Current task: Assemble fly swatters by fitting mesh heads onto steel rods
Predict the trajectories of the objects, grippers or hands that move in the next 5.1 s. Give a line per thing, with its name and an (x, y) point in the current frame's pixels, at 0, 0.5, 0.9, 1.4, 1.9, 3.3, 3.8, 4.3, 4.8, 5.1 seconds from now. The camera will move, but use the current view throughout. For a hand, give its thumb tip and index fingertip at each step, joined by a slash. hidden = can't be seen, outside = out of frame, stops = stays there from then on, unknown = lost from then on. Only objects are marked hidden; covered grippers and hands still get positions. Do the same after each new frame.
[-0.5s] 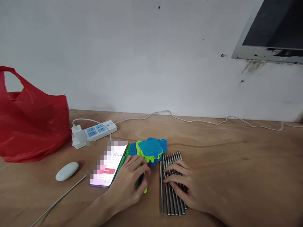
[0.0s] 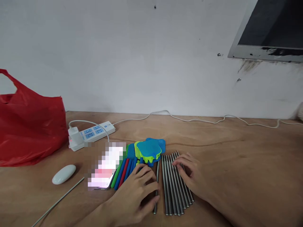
steel rod: (157, 188) (155, 192) (153, 189) (152, 186) (159, 185) (179, 162) (179, 161) (178, 162) (175, 165) (175, 165)
blue handle grip: hidden hidden hidden hidden hidden (149, 169) (152, 181) stops
left hand: (157, 197)/(161, 196) (155, 202)/(157, 200) (151, 207)/(153, 206) (145, 200)/(144, 202) (151, 193)/(146, 205) (147, 174)/(149, 172) (150, 183)/(154, 181) stops
right hand: (179, 165)/(174, 168) (180, 164)/(174, 168) (180, 163)/(174, 166) (180, 161)/(175, 164) (175, 167)/(170, 168) (194, 146)/(192, 152) (196, 146)/(194, 152) (195, 146)/(191, 153) (185, 157)/(178, 161) (184, 159)/(178, 162)

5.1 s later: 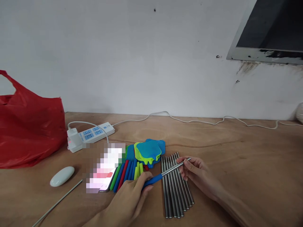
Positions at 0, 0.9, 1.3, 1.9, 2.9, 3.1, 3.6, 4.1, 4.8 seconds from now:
steel rod: (175, 167) (196, 166) (192, 169) (189, 169) (181, 183) (181, 183) (181, 189) (181, 188) (183, 186)
blue handle grip: (151, 182) (216, 203) (218, 206) (218, 205) (218, 211) (218, 210) (216, 213) stops
blue mesh swatter head: (149, 149) (149, 149) (148, 154) (149, 156) (150, 162) (149, 159) (149, 164) (150, 165) (151, 159)
left hand: (150, 185)/(155, 182) (152, 179)/(153, 160) (147, 174)/(151, 158) (146, 172)/(151, 158) (137, 171)/(156, 163) (136, 171)/(155, 162) (141, 175)/(159, 170) (142, 177)/(158, 166) (143, 162)/(142, 147)
right hand: (184, 161)/(177, 163) (188, 149)/(190, 164) (183, 153)/(182, 169) (180, 157)/(182, 170) (172, 177)/(164, 184) (172, 176)/(164, 184) (170, 181)/(166, 194) (169, 178)/(166, 193) (172, 176)/(167, 188)

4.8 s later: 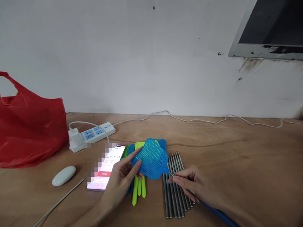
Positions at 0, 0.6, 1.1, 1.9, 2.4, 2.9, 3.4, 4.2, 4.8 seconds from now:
steel rod: (184, 186) (192, 170) (176, 162) (167, 177) (166, 186) (168, 180) (170, 181) (171, 178) (171, 178)
blue handle grip: (218, 214) (211, 206) (158, 182) (149, 197) (147, 204) hidden hidden hidden (147, 201)
blue mesh swatter head: (151, 159) (172, 134) (197, 138) (192, 149) (192, 157) (198, 150) (199, 149) (203, 145) (201, 143)
left hand: (143, 161)/(142, 147) (136, 155)/(139, 146) (159, 187)/(155, 193) (154, 198)/(140, 205) (159, 198)/(151, 206) (157, 197)/(146, 204) (157, 199)/(146, 206) (155, 198)/(143, 206) (158, 198)/(147, 206)
right hand: (173, 176)/(167, 188) (184, 155)/(180, 164) (184, 156)/(179, 157) (179, 165)/(177, 164) (174, 173)/(173, 174) (181, 164)/(181, 165) (183, 162)/(181, 163) (188, 158)/(187, 160) (187, 157)/(184, 160)

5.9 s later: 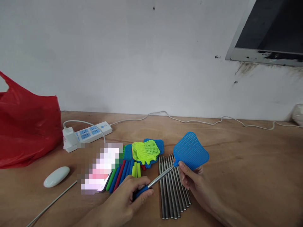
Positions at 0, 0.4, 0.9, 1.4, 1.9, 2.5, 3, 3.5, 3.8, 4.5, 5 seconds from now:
steel rod: (161, 176) (173, 165) (174, 164) (193, 169) (191, 158) stops
blue handle grip: (140, 192) (148, 183) (147, 186) (206, 204) (205, 195) (208, 204) stops
blue mesh swatter head: (191, 151) (199, 145) (198, 146) (180, 134) (183, 142) stops
steel rod: hidden (183, 178) (183, 178) (183, 178) (183, 178) (183, 178) (185, 179) (186, 178) (186, 177) (189, 177) (190, 172)
lime green handle grip: (139, 170) (139, 170) (139, 170) (139, 170) (139, 170) (139, 170) (139, 170) (139, 170) (139, 170) (138, 185) (141, 191)
left hand: (153, 191)/(151, 196) (150, 188)/(144, 198) (152, 189)/(147, 198) (145, 177)/(148, 180) (142, 175)/(147, 173) (144, 172)/(144, 163) (144, 173)/(139, 165) (140, 168)/(137, 168) (140, 169)/(138, 172) (142, 178)/(139, 186) (148, 187)/(147, 191)
right hand: (180, 162)/(183, 175) (189, 152)/(187, 158) (186, 154)/(179, 158) (185, 151)/(183, 154) (192, 157)/(190, 151) (184, 168)/(185, 170) (184, 168)/(188, 172) (184, 168)/(187, 172) (185, 166)/(187, 171) (185, 164)/(188, 170) (186, 158)/(192, 163)

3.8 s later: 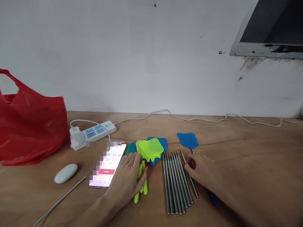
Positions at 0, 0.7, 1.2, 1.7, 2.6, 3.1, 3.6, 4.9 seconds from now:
steel rod: (190, 174) (193, 174) (194, 168) (192, 170) (179, 164) (173, 165) (168, 175) (158, 167)
lime green handle grip: (144, 178) (143, 181) (146, 187) (148, 185) (146, 182) (145, 180) (146, 187) (139, 189)
left hand: (144, 166)/(142, 169) (147, 174)/(144, 183) (153, 184)/(152, 187) (152, 185)/(154, 184) (156, 180)/(157, 181) (154, 177)/(155, 180) (158, 184)/(157, 190) (152, 180)/(142, 193)
right hand: (188, 164)/(191, 168) (189, 162)/(192, 167) (190, 155)/(196, 161) (186, 154)/(190, 161) (184, 160)/(179, 161) (184, 158)/(184, 160) (175, 172)/(174, 171) (186, 153)/(180, 156)

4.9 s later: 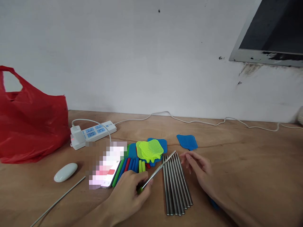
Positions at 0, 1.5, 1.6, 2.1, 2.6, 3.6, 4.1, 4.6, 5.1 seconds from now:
steel rod: (159, 168) (157, 175) (157, 175) (157, 176) (153, 179) (156, 174) (166, 166) (166, 165) (173, 166)
lime green handle grip: (139, 190) (119, 223) (119, 223) (119, 223) (116, 223) (140, 185) (147, 181) (148, 181) (156, 191)
lime green mesh swatter head: (152, 150) (187, 143) (189, 143) (187, 143) (179, 151) (186, 154) (192, 143) (192, 143) (200, 139)
left hand: (152, 181)/(142, 194) (154, 186)/(140, 197) (154, 186)/(140, 197) (155, 185)/(140, 197) (155, 184)/(141, 195) (153, 183)/(148, 181) (154, 183)/(149, 188) (152, 181)/(151, 187) (154, 184)/(149, 196)
right hand: (186, 155)/(180, 158) (179, 151)/(179, 148) (180, 151)/(179, 147) (178, 154)/(179, 150) (169, 165)/(171, 163) unknown

